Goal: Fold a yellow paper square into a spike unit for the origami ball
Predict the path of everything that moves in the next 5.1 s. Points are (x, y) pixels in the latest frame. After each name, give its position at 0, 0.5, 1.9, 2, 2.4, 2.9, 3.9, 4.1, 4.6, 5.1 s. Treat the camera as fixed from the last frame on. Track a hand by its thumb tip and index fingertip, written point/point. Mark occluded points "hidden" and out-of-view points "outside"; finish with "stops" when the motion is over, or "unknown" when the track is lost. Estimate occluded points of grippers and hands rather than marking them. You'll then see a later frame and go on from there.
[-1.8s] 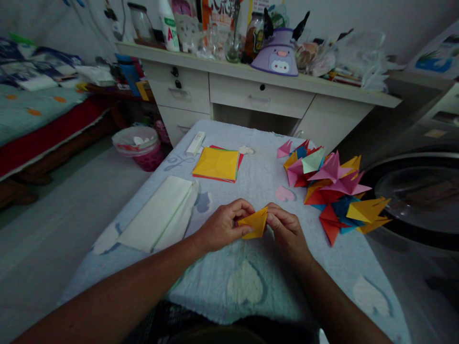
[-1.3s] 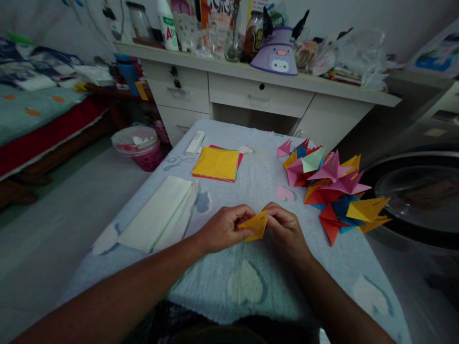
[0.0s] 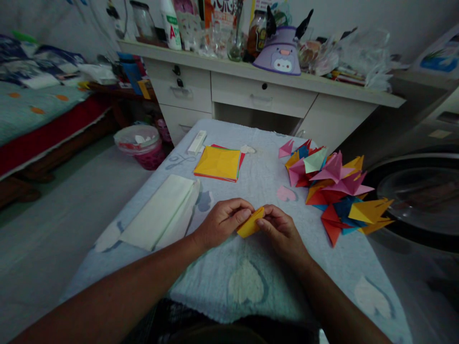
folded yellow origami paper: (251, 223) (249, 227) (248, 229) (248, 229) (248, 233) (249, 235) (250, 232) stops
right hand: (259, 220)/(259, 220) (256, 224)/(255, 222) (257, 228)/(252, 226) (256, 228)/(251, 225) (254, 230)/(249, 228) (256, 226)/(246, 229) (254, 223)/(246, 226) stops

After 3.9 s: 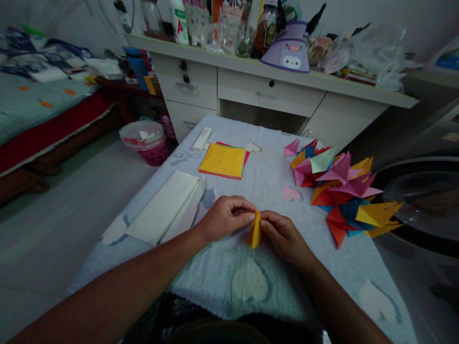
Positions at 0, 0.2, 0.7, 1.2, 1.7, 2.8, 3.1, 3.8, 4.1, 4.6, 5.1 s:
folded yellow origami paper: (255, 230) (255, 227) (256, 226) (256, 227) (255, 228) (254, 231) (254, 233) (258, 219) (259, 222) (258, 228) (258, 220)
left hand: (255, 215)/(257, 215) (252, 215)/(257, 214) (253, 213)/(259, 214) (255, 216)/(259, 215) (253, 215)/(257, 216) (252, 214)/(251, 219) (252, 212)/(251, 216) (261, 224)/(253, 223) (261, 224)/(250, 229) (258, 228)/(250, 233) (258, 221)/(247, 228)
right hand: (259, 222)/(250, 225) (259, 221)/(250, 223) (261, 219)/(252, 221) (260, 219)/(251, 223) (259, 220)/(250, 222) (255, 226)/(251, 228) (255, 226)/(251, 229) (261, 221)/(258, 223) (261, 221)/(261, 224) (268, 217)/(265, 224) (269, 217)/(266, 206)

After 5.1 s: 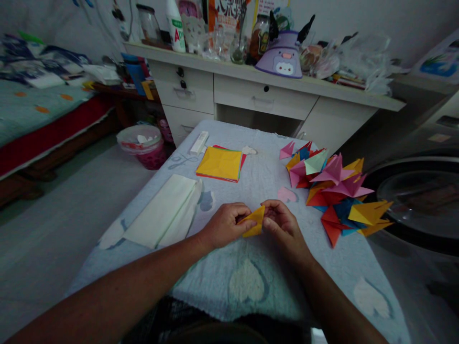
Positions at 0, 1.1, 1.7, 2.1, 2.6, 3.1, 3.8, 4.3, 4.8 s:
folded yellow origami paper: (254, 222) (248, 222) (248, 224) (249, 218) (248, 218) (248, 219) (248, 219) (245, 220) (250, 216)
left hand: (254, 223)/(244, 229) (244, 230)/(251, 220) (243, 215)/(246, 217) (240, 213)/(245, 204) (244, 217)/(248, 217) (241, 221)/(244, 220) (245, 219)/(248, 219) (250, 220)/(246, 217) (248, 213)/(244, 208)
right hand: (265, 218)/(262, 207) (260, 226)/(252, 224) (258, 218)/(251, 217) (261, 216)/(257, 214) (257, 222)/(246, 216) (267, 222)/(256, 218) (256, 219)/(258, 218) (255, 224)/(248, 219) (258, 217)/(263, 213)

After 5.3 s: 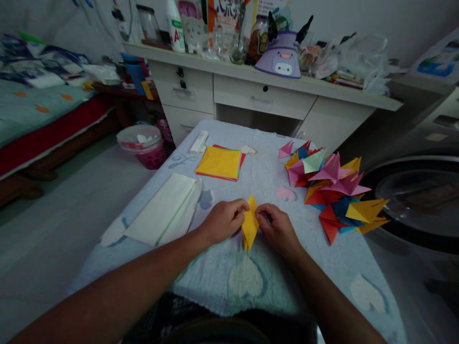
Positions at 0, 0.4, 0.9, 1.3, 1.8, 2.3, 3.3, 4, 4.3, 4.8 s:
folded yellow origami paper: (250, 224) (249, 226) (248, 225) (248, 225) (248, 225) (249, 224) (251, 213) (255, 216) (263, 210) (261, 210)
left hand: (244, 214)/(249, 213) (240, 219)/(248, 220) (239, 231)/(248, 222) (243, 217)/(243, 217) (246, 221)/(245, 221) (242, 221)/(238, 212) (246, 204)/(243, 202) (251, 211)/(250, 210) (256, 224)/(254, 216) (255, 216)/(255, 220)
right hand: (258, 215)/(255, 216) (264, 229)/(251, 218) (258, 226)/(253, 222) (256, 218)/(256, 220) (252, 219)/(258, 211) (262, 219)/(260, 210) (266, 211)/(265, 206) (266, 218)/(265, 218) (266, 214)/(263, 216) (263, 214)/(262, 214)

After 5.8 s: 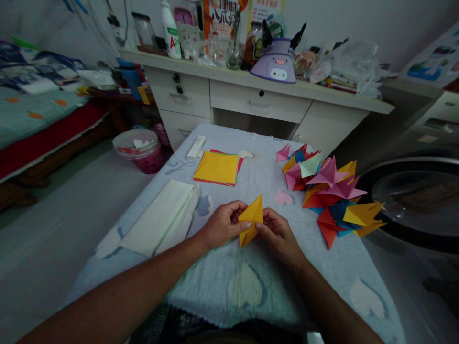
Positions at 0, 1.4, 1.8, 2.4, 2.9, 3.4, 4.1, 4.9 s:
folded yellow origami paper: (252, 221) (243, 208) (240, 209) (251, 223) (250, 224) (250, 227) (251, 236) (252, 240)
left hand: (253, 225)/(250, 217) (237, 205)/(230, 185) (238, 203)/(234, 190) (254, 226)/(254, 219) (253, 222)/(248, 222) (254, 227)/(243, 230) (257, 235)/(249, 237) (257, 238)/(247, 239)
right hand: (256, 224)/(254, 222) (265, 217)/(266, 221) (252, 228)/(254, 234) (253, 223)/(250, 225) (255, 220)/(256, 227) (254, 221)/(252, 223) (271, 210)/(269, 213) (261, 216)/(264, 222)

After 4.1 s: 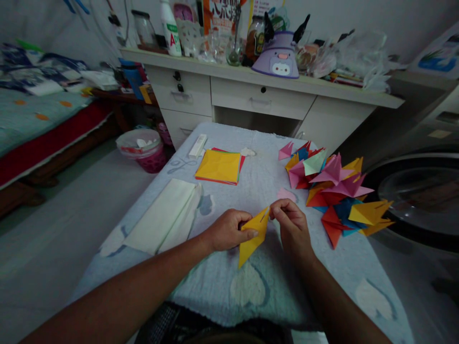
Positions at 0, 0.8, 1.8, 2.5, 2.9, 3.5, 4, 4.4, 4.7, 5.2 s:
folded yellow origami paper: (254, 235) (254, 239) (253, 217) (248, 226) stops
left hand: (259, 234)/(251, 236) (259, 237)/(249, 239) (253, 213)/(252, 205) (245, 218)/(247, 219) (235, 224)/(246, 221) (240, 219)/(244, 209) (246, 221)/(247, 222) (242, 221)/(240, 219) (238, 221)/(237, 214) (243, 221)/(241, 211)
right hand: (273, 209)/(272, 212) (263, 215)/(267, 221) (261, 215)/(265, 211) (260, 226)/(253, 220) (259, 228)/(251, 222) (255, 218)/(256, 218) (251, 221)/(255, 218) (256, 220)/(255, 214) (258, 220)/(258, 217) (255, 222)/(256, 220)

